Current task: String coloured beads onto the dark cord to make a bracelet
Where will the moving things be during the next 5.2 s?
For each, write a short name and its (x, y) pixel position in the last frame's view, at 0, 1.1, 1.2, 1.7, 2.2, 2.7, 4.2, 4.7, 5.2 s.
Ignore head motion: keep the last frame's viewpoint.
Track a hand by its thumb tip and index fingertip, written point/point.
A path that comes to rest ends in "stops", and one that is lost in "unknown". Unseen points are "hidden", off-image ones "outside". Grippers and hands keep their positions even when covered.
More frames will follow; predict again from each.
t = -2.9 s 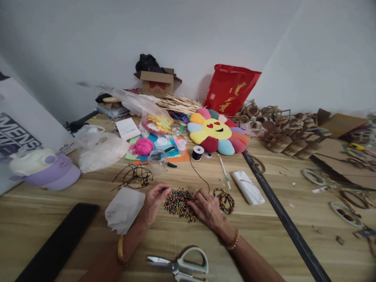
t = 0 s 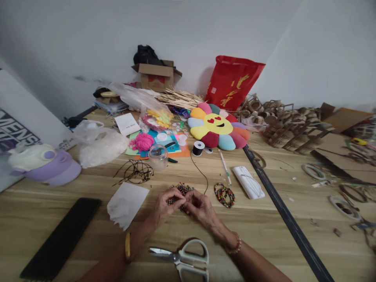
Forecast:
dark cord: (207, 184) (203, 192) (202, 192) (204, 184) (200, 203) (205, 183) (210, 185) stops
left hand: (186, 200)/(184, 203) (192, 220)/(191, 223) (191, 220)/(191, 223) (190, 220)/(192, 222) (190, 214)/(190, 217) (186, 201)/(184, 205) (189, 206)/(188, 204) (192, 210)/(188, 209) (189, 209)/(186, 206)
right hand: (182, 201)/(184, 203) (197, 161)/(195, 165) (196, 161)/(194, 165) (151, 177)/(149, 182) (174, 177)/(172, 177) (183, 206)/(184, 207) (198, 207)/(194, 208) (197, 210)/(194, 213) (196, 213)/(194, 215)

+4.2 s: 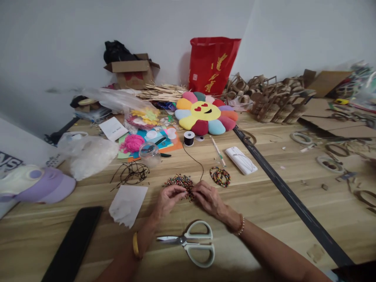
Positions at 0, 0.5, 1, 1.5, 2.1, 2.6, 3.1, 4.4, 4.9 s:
left hand: (187, 193)/(186, 192) (189, 197)/(187, 196) (186, 196)/(184, 194) (192, 202)/(188, 199) (191, 203)/(189, 201) (189, 205)/(187, 202) stops
right hand: (194, 193)/(191, 195) (194, 195)/(192, 198) (193, 198)/(192, 200) (194, 198)/(193, 201) (195, 197)/(195, 201) (193, 201)/(193, 205) (191, 204)/(192, 208) stops

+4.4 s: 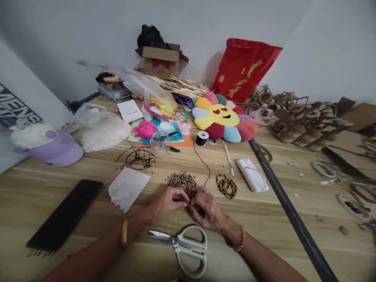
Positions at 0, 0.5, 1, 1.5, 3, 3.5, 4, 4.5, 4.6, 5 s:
left hand: (188, 207)/(188, 205) (189, 208)/(187, 202) (187, 206)/(185, 204) (187, 202)/(186, 202) (189, 199)/(190, 199) (194, 213)/(196, 215) (197, 211)/(196, 214) (186, 201)/(190, 201) (186, 200)/(190, 200) (189, 196)/(189, 199)
right hand: (192, 206)/(192, 210) (191, 206)/(189, 209) (191, 206)/(187, 205) (193, 205)/(189, 205) (198, 198)/(195, 199) (203, 190)/(201, 193) (205, 184)/(204, 188) (202, 187)/(201, 191) (201, 188)/(199, 192) (198, 197)/(195, 197)

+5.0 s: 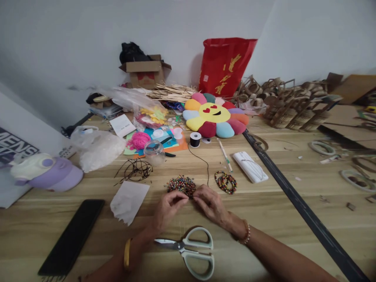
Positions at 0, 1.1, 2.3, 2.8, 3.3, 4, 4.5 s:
left hand: (188, 199)/(188, 202) (187, 205)/(185, 202) (188, 206)/(185, 204) (189, 209)/(186, 206) (190, 209)/(186, 210) (189, 207)/(185, 205) (185, 202)/(185, 201)
right hand: (196, 198)/(193, 199) (193, 205)/(191, 208) (191, 206)/(190, 210) (190, 209)/(189, 209) (190, 210)/(187, 210) (189, 212)/(191, 210) (192, 203)/(190, 205)

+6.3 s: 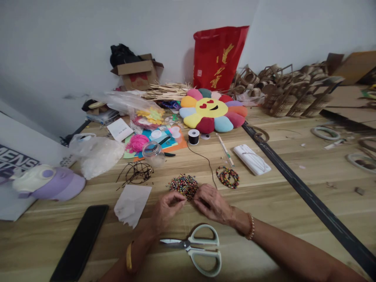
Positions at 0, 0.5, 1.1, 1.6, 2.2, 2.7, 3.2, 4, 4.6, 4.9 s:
dark cord: (213, 175) (213, 176) (212, 175) (213, 176) (212, 177) (206, 176) (206, 174) stops
left hand: (186, 201)/(186, 202) (188, 202)/(188, 201) (188, 204)/(188, 202) (188, 206)/(189, 204) (191, 210)/(188, 211) (191, 209)/(188, 211) (180, 198)/(181, 200) (181, 202)/(184, 207) (188, 206)/(187, 207) (187, 207)/(188, 206)
right hand: (196, 201)/(195, 204) (196, 203)/(195, 207) (195, 203)/(195, 207) (194, 205)/(194, 208) (192, 212)/(191, 212) (193, 218)/(198, 215) (194, 203)/(193, 205) (194, 203)/(193, 205) (195, 202)/(194, 205) (196, 198)/(196, 202)

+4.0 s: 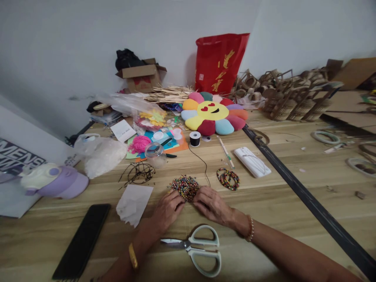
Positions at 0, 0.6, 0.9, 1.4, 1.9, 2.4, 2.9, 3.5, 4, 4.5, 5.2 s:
dark cord: (206, 175) (207, 175) (206, 173) (205, 175) (206, 175) (206, 175) (206, 176) (206, 176) (206, 176) (203, 175) (198, 179)
left hand: (182, 202)/(184, 207) (189, 207)/(188, 207) (188, 207)/(188, 206) (188, 206)/(187, 205) (187, 207)/(187, 205) (188, 207)/(188, 206) (189, 208)/(190, 207) (189, 208)/(189, 208) (192, 208)/(190, 211) (189, 205)/(187, 208) (191, 201)/(192, 205)
right hand: (195, 203)/(194, 206) (195, 203)/(195, 205) (197, 198)/(197, 202) (195, 204)/(193, 206) (194, 207)/(193, 209) (194, 206)/(193, 209) (194, 207)/(193, 209) (194, 208)/(193, 210) (193, 213)/(192, 212) (196, 220)/(199, 214) (209, 198)/(212, 199)

